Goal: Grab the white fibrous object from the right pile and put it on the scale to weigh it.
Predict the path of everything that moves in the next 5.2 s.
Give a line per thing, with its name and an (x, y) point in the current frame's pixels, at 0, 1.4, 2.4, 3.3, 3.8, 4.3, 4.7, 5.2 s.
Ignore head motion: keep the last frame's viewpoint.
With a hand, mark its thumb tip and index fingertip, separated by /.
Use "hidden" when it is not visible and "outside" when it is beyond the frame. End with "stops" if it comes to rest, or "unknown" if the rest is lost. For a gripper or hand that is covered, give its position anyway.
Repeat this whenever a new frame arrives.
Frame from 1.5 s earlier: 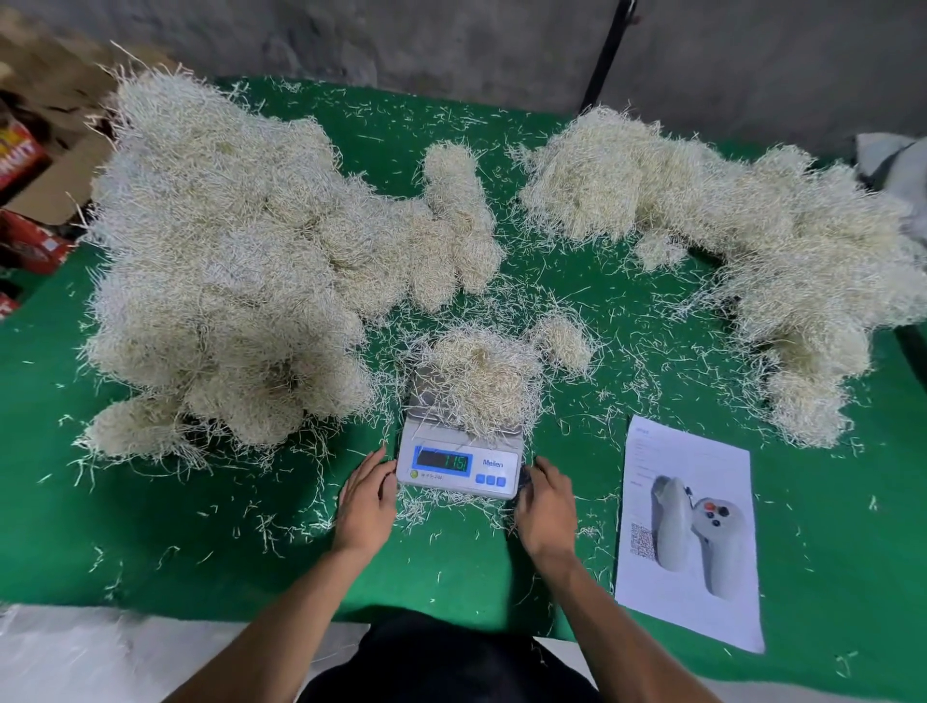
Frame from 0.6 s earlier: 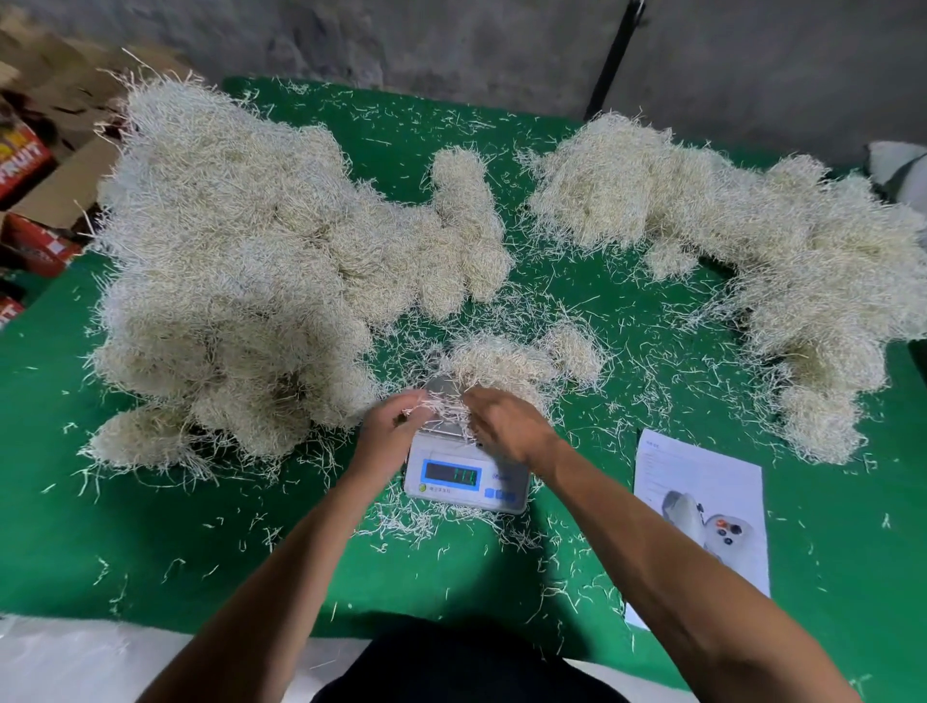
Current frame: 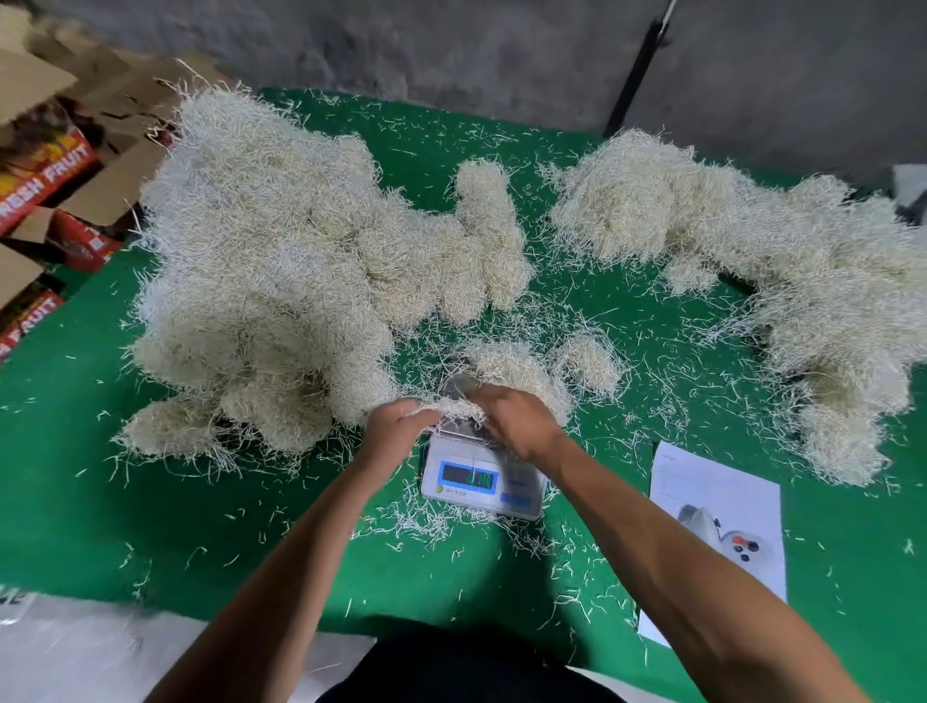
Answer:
large white fibrous clump: (503, 383) (507, 368) (513, 387) (512, 392) (512, 392) (495, 404) (496, 399) (500, 397)
small white fibrous tuft: hidden hidden hidden (489, 328) (618, 281) (609, 312) stops
left hand: (440, 413)/(433, 412) (378, 390)/(348, 407) (362, 358)/(361, 371) (442, 339)/(453, 349) (466, 395)/(461, 389) (461, 386)/(464, 390) (443, 395)/(453, 368) (430, 423)/(436, 427)
right hand: (488, 413)/(474, 402) (512, 378)/(503, 372) (436, 404)/(440, 353) (495, 341)/(491, 321) (588, 311)/(602, 298) (512, 400)/(487, 379) (549, 348)/(545, 338) (563, 417)/(580, 401)

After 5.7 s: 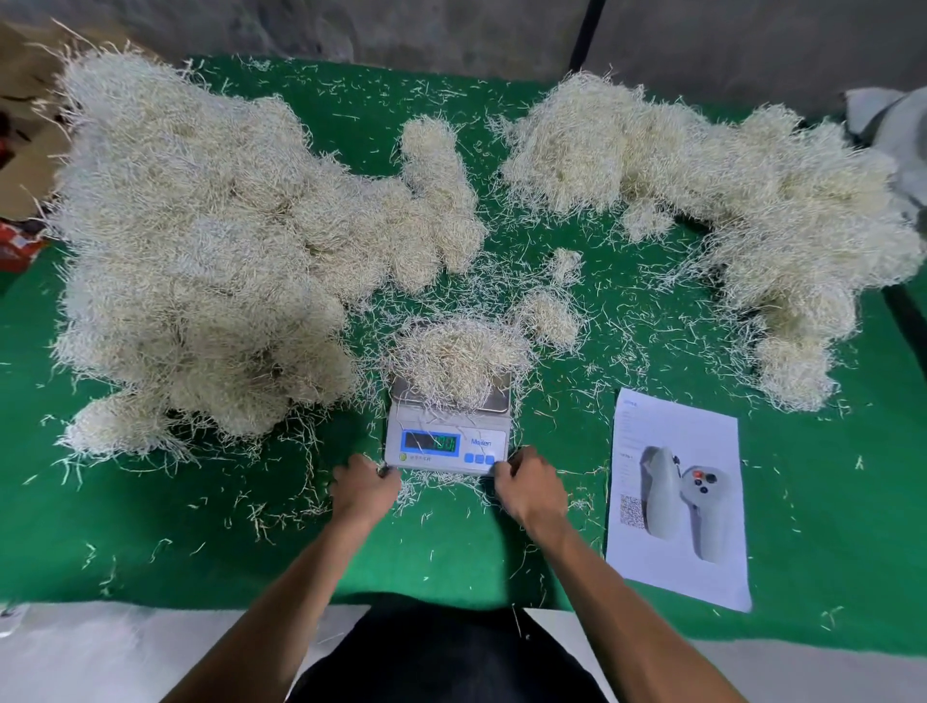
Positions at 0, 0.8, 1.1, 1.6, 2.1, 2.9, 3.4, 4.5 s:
left hand: (393, 473)/(375, 485) (383, 385)/(373, 372) (409, 474)/(383, 491) (394, 451)/(389, 466) (443, 340)/(449, 320) (412, 354)/(419, 353) (407, 356)/(412, 357) (368, 390)/(364, 398)
right hand: (504, 461)/(515, 468) (495, 316)/(512, 310) (527, 365)/(519, 375) (544, 379)/(536, 381) (536, 417)/(523, 428) (483, 494)/(516, 487) (529, 356)/(527, 360) (517, 444)/(519, 404)

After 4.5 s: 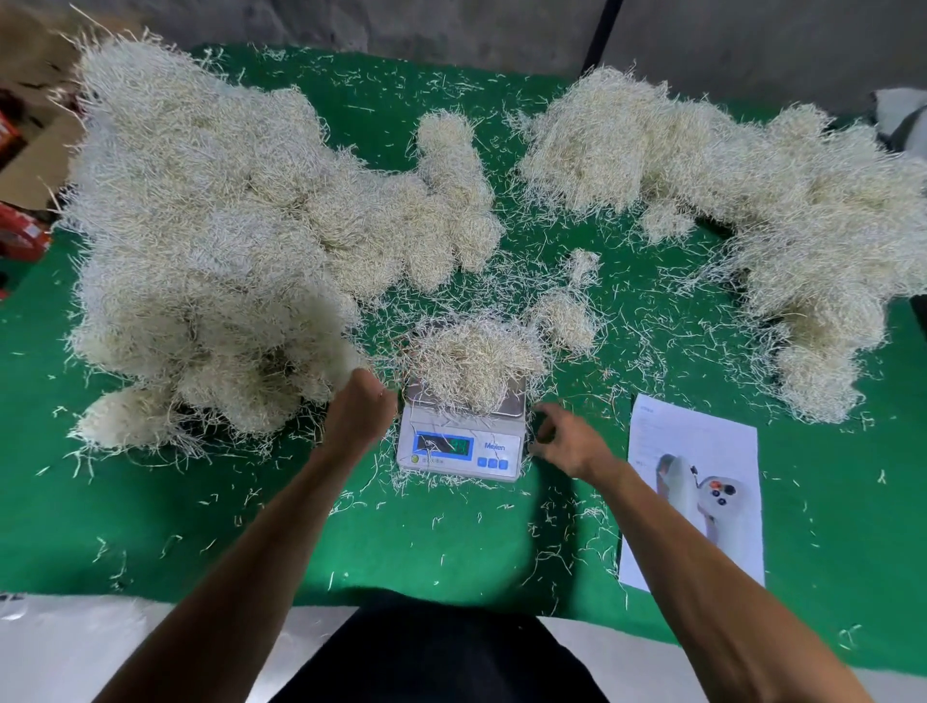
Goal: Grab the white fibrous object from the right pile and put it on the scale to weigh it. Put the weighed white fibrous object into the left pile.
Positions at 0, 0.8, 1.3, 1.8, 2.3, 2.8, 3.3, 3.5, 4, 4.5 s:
round white fibrous clump: (565, 322) (565, 322) (565, 322) (565, 322) (565, 322) (565, 322) (509, 317) (509, 307) (507, 298) (507, 298)
left hand: (382, 392)/(378, 400) (385, 401)/(385, 416) (385, 408)/(382, 427) (384, 415)/(386, 434) (382, 423)/(380, 440) (393, 413)/(392, 431) (382, 406)/(380, 429) (381, 406)/(380, 428) (384, 396)/(389, 412) (447, 349)/(449, 335)
right hand: (531, 450)/(534, 409) (579, 359)/(575, 360) (513, 312)/(510, 314) (560, 377)/(558, 368) (535, 406)/(549, 396) (590, 354)/(589, 362) (499, 300)/(495, 312) (543, 303)/(538, 336) (552, 332)/(550, 345) (456, 304)/(474, 310)

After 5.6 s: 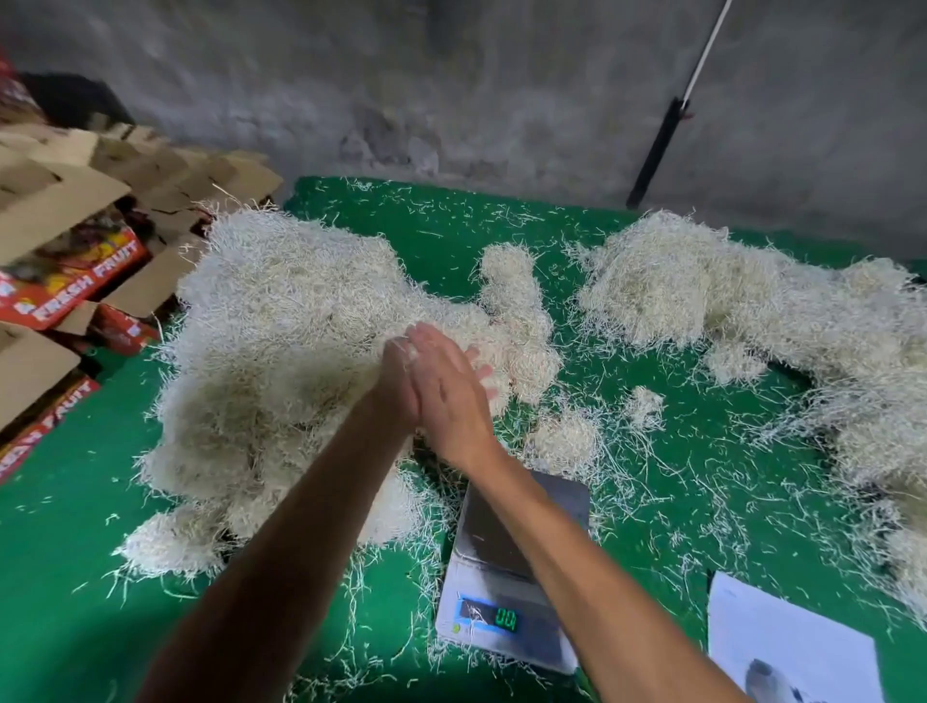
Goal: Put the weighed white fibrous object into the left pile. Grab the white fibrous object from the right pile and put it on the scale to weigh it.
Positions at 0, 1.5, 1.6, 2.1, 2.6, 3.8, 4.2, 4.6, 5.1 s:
round white fibrous clump: (563, 442) (563, 442) (564, 437) (586, 438) (621, 400) (670, 406) (661, 376) (619, 380) (572, 383)
small white fibrous tuft: (643, 407) (643, 407) (643, 407) (631, 396) (615, 289) hidden hidden hidden hidden
left hand: (418, 350)/(448, 348) (535, 406)/(542, 413) (549, 411)/(547, 422) (589, 396)/(569, 407) (622, 369)/(622, 375) (708, 349)/(683, 356) (668, 352)/(651, 359) unknown
right hand: (422, 357)/(412, 328) (569, 413)/(568, 406) (569, 431)/(588, 407) (630, 392)/(638, 387) (706, 364)/(733, 361) (738, 393)/(726, 402) (717, 333)/(704, 356) unknown

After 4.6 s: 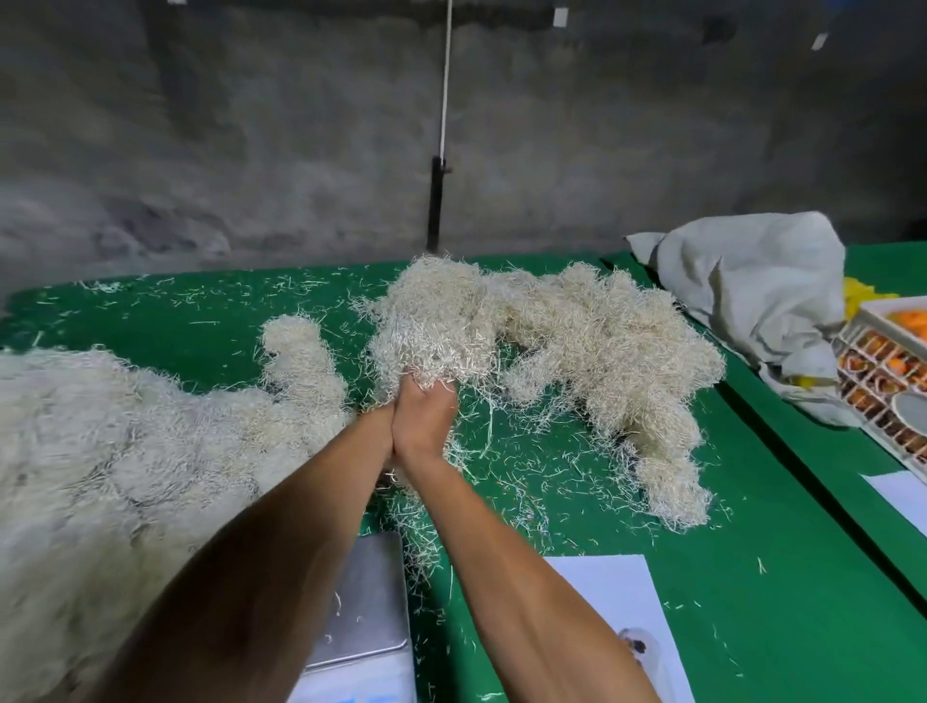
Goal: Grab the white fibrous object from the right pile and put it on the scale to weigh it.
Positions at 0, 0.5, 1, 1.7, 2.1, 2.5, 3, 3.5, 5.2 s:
round white fibrous clump: (384, 422) (348, 439) (382, 365) (325, 407) (299, 451) (325, 466) (336, 535) (333, 571) (340, 557)
loose white fibrous clump: hidden (446, 439) (455, 423) stops

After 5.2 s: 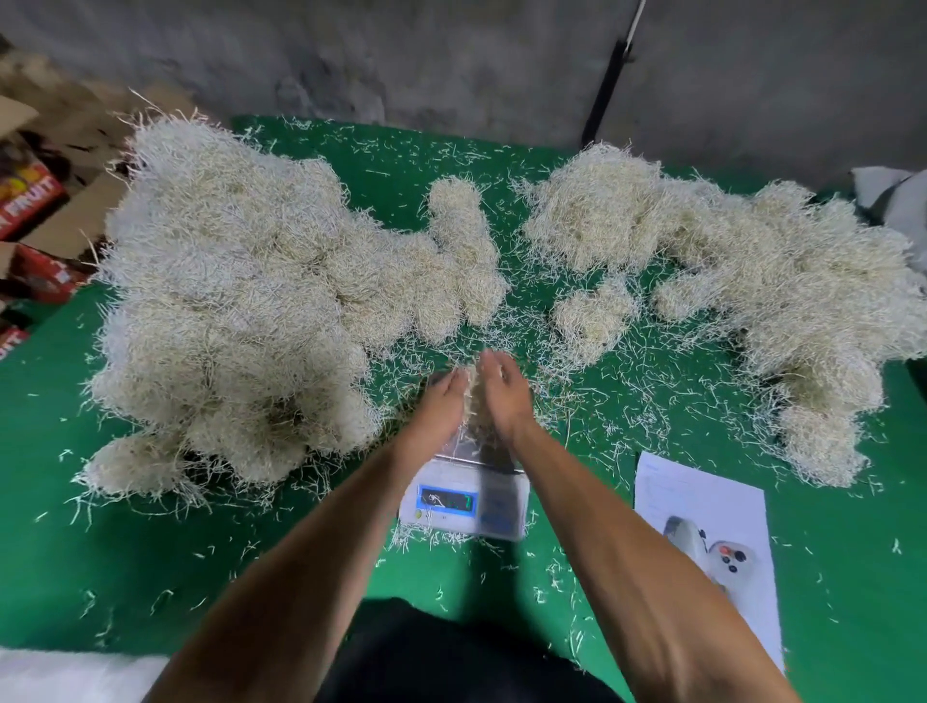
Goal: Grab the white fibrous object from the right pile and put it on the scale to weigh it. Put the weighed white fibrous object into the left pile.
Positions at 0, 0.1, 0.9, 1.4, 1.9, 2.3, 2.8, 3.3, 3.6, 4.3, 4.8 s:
round white fibrous clump: (474, 394) (476, 379) (440, 308) (492, 260) (371, 170) stops
loose white fibrous clump: (592, 320) (592, 320) (592, 320) (592, 320) (592, 320) (593, 341) (548, 283) (493, 269) (476, 280) (459, 395) (459, 395)
left hand: (468, 372)/(485, 376) (457, 361)/(477, 368) (449, 295)/(454, 279) (407, 238)/(445, 264) (472, 246)/(490, 258) (555, 298)/(561, 307) unknown
right hand: (483, 349)/(492, 352) (465, 343)/(504, 351) (424, 244)/(416, 232) (469, 205)/(456, 227) (503, 221)/(499, 221) (575, 322)/(590, 320) (556, 265)/(565, 248) (495, 248)/(488, 226) (479, 269)/(484, 240) (533, 436)/(547, 423) (540, 526)/(562, 488)

